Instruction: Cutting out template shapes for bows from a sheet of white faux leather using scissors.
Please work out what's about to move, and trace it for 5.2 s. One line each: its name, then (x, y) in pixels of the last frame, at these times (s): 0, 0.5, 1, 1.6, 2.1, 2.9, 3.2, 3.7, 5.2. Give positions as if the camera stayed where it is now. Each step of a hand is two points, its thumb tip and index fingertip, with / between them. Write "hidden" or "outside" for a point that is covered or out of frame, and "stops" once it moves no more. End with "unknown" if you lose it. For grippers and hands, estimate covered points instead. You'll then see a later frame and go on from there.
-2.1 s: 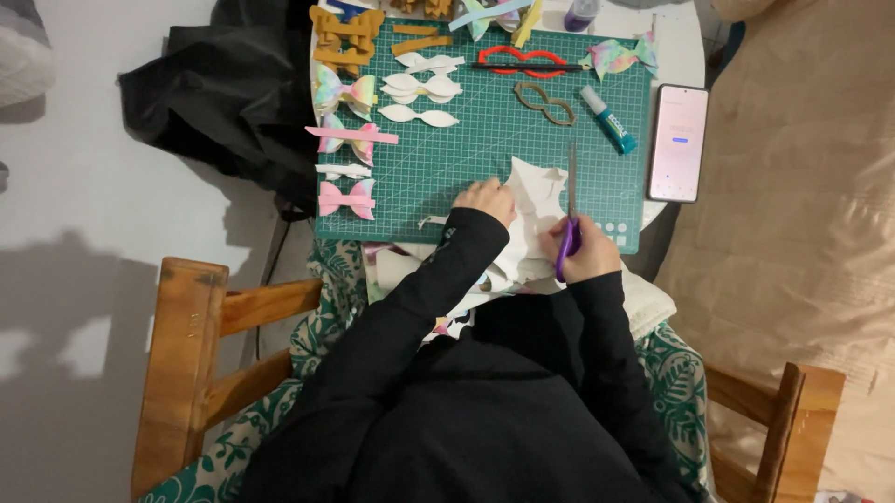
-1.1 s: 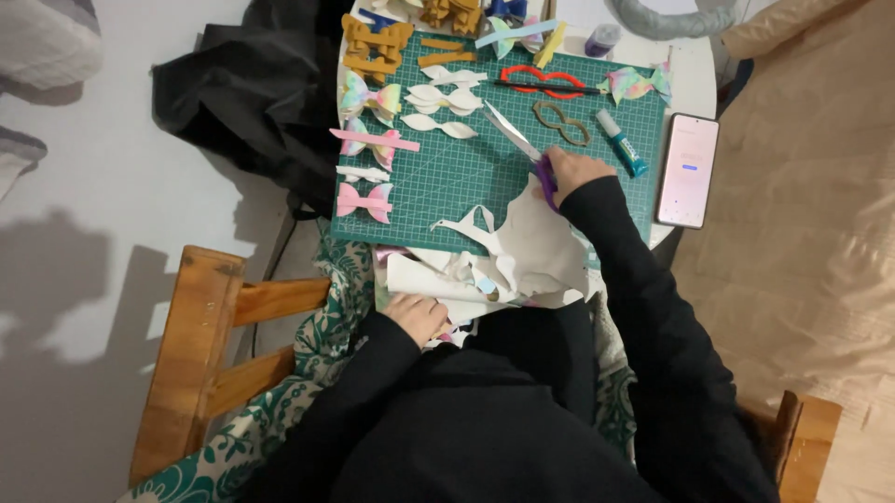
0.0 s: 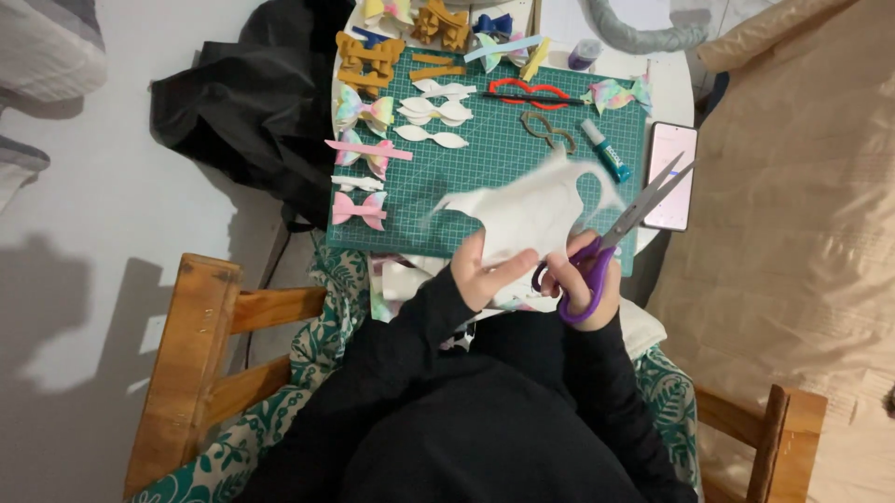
purple-handled scissors: (610, 239) (601, 230) (615, 238) (529, 319) (531, 289) (542, 294) (545, 289) (550, 288) (556, 292)
white faux leather sheet: (524, 212) (504, 211) (489, 193) (465, 167) (484, 183) (499, 188) (500, 186) (473, 180) (474, 181)
left hand: (556, 251)/(536, 242) (521, 224)/(521, 215) (534, 226)/(527, 238) (512, 201)/(505, 207) (515, 238)/(504, 196) (527, 251)/(510, 188) (528, 251)/(512, 190) (529, 249)/(507, 205) (542, 259)/(511, 204)
right hand: (553, 254)/(563, 255) (531, 255)/(541, 254) (569, 270)/(552, 270) (513, 388)/(507, 358) (502, 357)/(502, 321) (507, 358)/(513, 327) (506, 355)/(515, 327) (517, 350)/(514, 327) (523, 352)/(524, 330)

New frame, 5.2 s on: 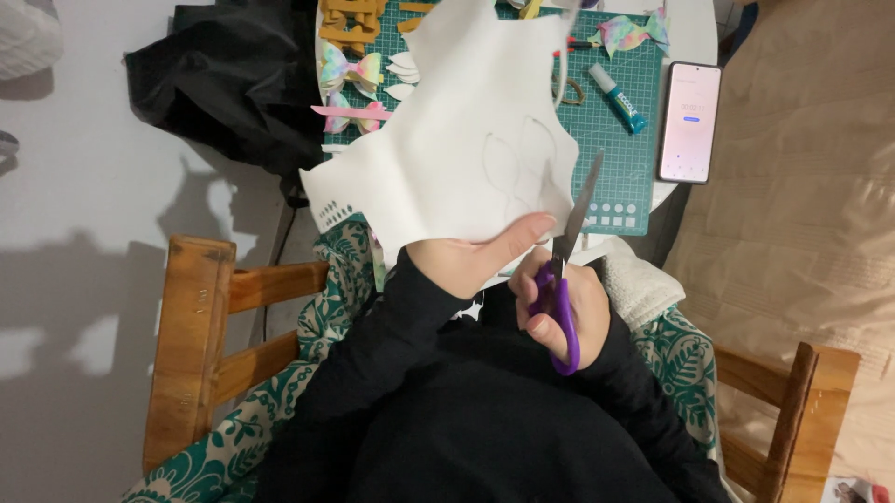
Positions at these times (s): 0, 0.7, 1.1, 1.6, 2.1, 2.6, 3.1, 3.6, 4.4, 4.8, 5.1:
purple-handled scissors: (561, 256) (566, 258) (567, 259) (571, 260) (571, 262) (574, 265) (573, 265) (578, 269) (572, 266) stops
white faux leather sheet: (464, 137) (470, 136) (478, 136) (484, 137) (493, 140) (506, 141) (507, 147) (513, 148) (505, 161) stops
left hand: (544, 221)/(508, 161) (533, 226)/(506, 154) (535, 230)/(509, 157) (543, 235)/(503, 152) (547, 233)/(515, 159) (548, 239)/(517, 153) (548, 246)/(520, 163) (546, 249)/(523, 167) (555, 234)/(534, 174) (546, 241)/(535, 181) (544, 240)/(526, 172)
right hand: (527, 322)/(528, 297) (532, 330)/(541, 312) (539, 335)/(543, 307) (540, 336)/(550, 312) (542, 341)/(549, 308) (547, 339)/(563, 314) (552, 348)/(563, 317) (556, 344)/(577, 319) (543, 344)/(540, 321) (537, 338)/(536, 316) (532, 329)/(538, 317)

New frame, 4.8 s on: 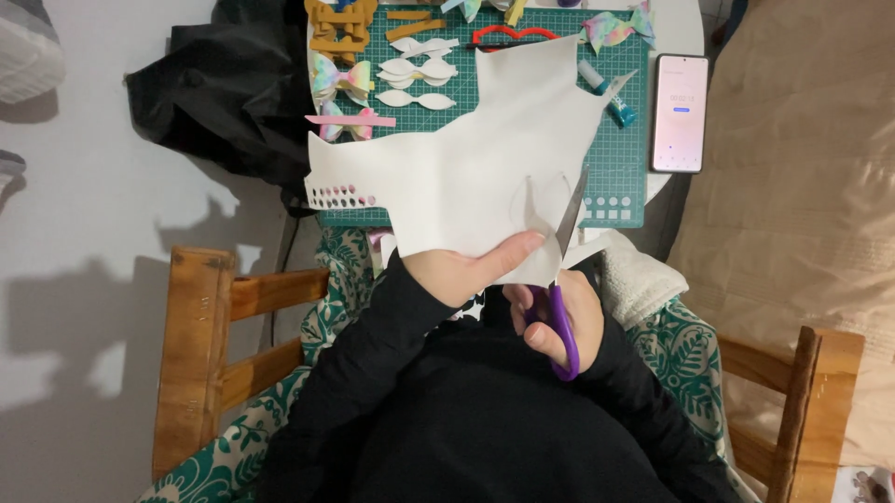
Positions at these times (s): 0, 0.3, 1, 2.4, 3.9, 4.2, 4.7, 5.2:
purple-handled scissors: (561, 263) (562, 262) (575, 260) (579, 253) (580, 267) stops
white faux leather sheet: (487, 170) (486, 170) (495, 187) (495, 204) (493, 193) (500, 198) (504, 194) (507, 200)
left hand: (531, 240)/(519, 182) (529, 238)/(510, 173) (538, 231)/(525, 194) (538, 245)/(522, 204) (536, 250)/(508, 191) (539, 255)/(510, 173) (537, 254)/(503, 168) (552, 254)/(513, 170)
right hand: (529, 336)/(529, 315) (523, 328)/(531, 316) (529, 324)/(527, 310) (546, 324)/(531, 323) (556, 335)/(567, 320) (562, 339)/(561, 312) (562, 345)/(575, 323) (567, 348)/(576, 318)

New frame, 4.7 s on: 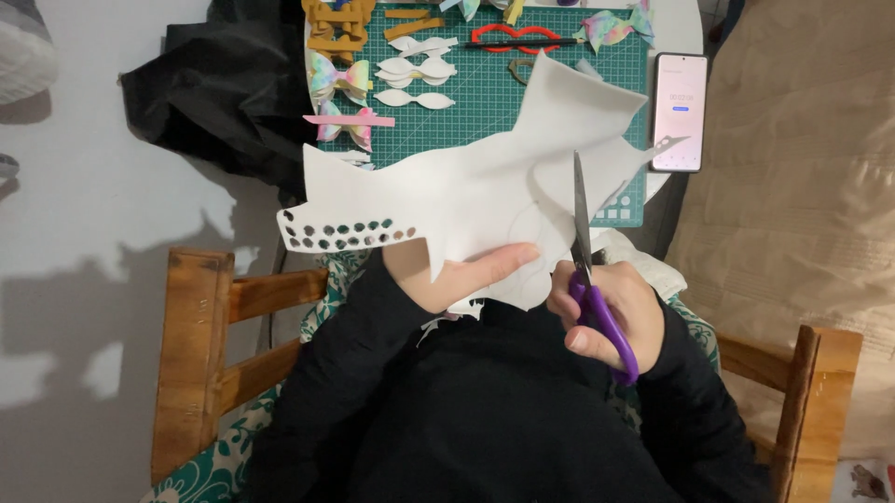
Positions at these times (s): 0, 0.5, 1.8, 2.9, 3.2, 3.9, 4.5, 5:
purple-handled scissors: (582, 263) (581, 262) (557, 223) (560, 222) (559, 227) (577, 249) stops
white faux leather sheet: (501, 193) (504, 198) (490, 165) (480, 182) (488, 160) (510, 146) (518, 150) (532, 152)
left hand: (535, 252)/(500, 166) (549, 253)/(509, 168) (505, 225)/(484, 180) (511, 227)/(488, 185) (496, 225)/(471, 182) (496, 221)/(450, 165) (506, 239)/(463, 149) (507, 232)/(481, 139)
right hand: (561, 344)/(574, 322) (565, 346)/(575, 317) (520, 286)/(535, 294) (522, 280)/(535, 287) (525, 290)/(542, 285) (564, 323)/(589, 300) (566, 331)/(598, 310) (562, 331)/(596, 306)

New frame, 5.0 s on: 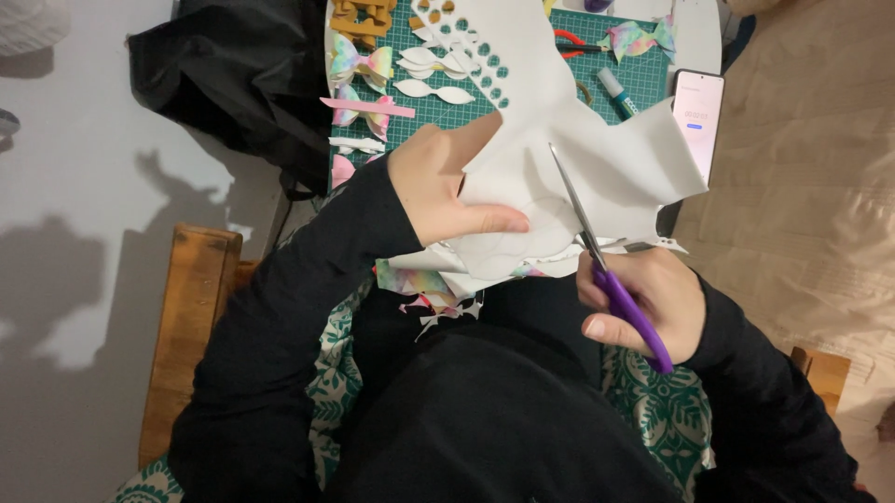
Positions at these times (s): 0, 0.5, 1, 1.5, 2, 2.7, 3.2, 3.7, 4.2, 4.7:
purple-handled scissors: (593, 251) (599, 239) (563, 232) (564, 236) (563, 235) (567, 256) (571, 245) (577, 246) (582, 246) (588, 251)
white faux leather sheet: (559, 151) (568, 146) (572, 136) (570, 146) (583, 144) (582, 129) (592, 138) (602, 138) (605, 144) (608, 155)
left hand: (527, 227)/(508, 134) (403, 131)/(513, 101) (547, 191)/(545, 199) (548, 198)/(537, 211) (559, 199)/(550, 201) (548, 177)/(521, 210) (550, 181)/(517, 210) (553, 184)/(518, 208) (558, 185)/(536, 199) (565, 205)/(564, 209)
right hand: (572, 330)/(605, 308) (574, 303)/(587, 301) (514, 289)/(524, 285) (520, 292)/(530, 281) (516, 285)/(527, 283) (552, 327)/(535, 306) (551, 318)/(539, 299) (545, 318)/(552, 295) (541, 317)/(554, 295) (556, 330)/(539, 297)

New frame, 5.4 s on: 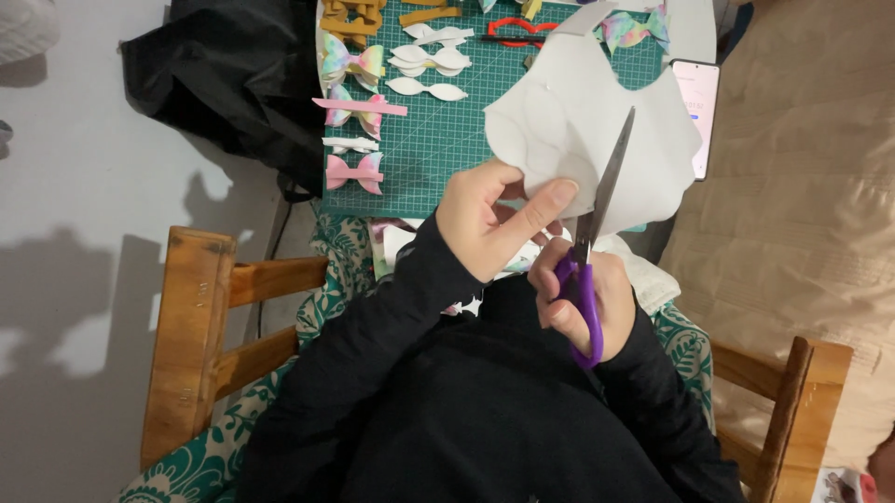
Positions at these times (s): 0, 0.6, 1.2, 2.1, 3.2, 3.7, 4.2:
white faux leather sheet: (593, 140) (595, 149) (601, 156) (616, 163) (628, 177) stops
left hand: (554, 192)/(544, 204) (566, 197)/(539, 230) (577, 203)/(497, 237) (571, 204)/(532, 238) (582, 208)/(519, 230) (584, 212)/(512, 228) (589, 200)/(543, 216)
right hand: (548, 312)/(548, 301) (555, 312)/(551, 296) (565, 318)/(554, 289) (569, 326)/(570, 300) (575, 328)/(576, 288) (573, 319)/(590, 300) (572, 318)/(591, 297)

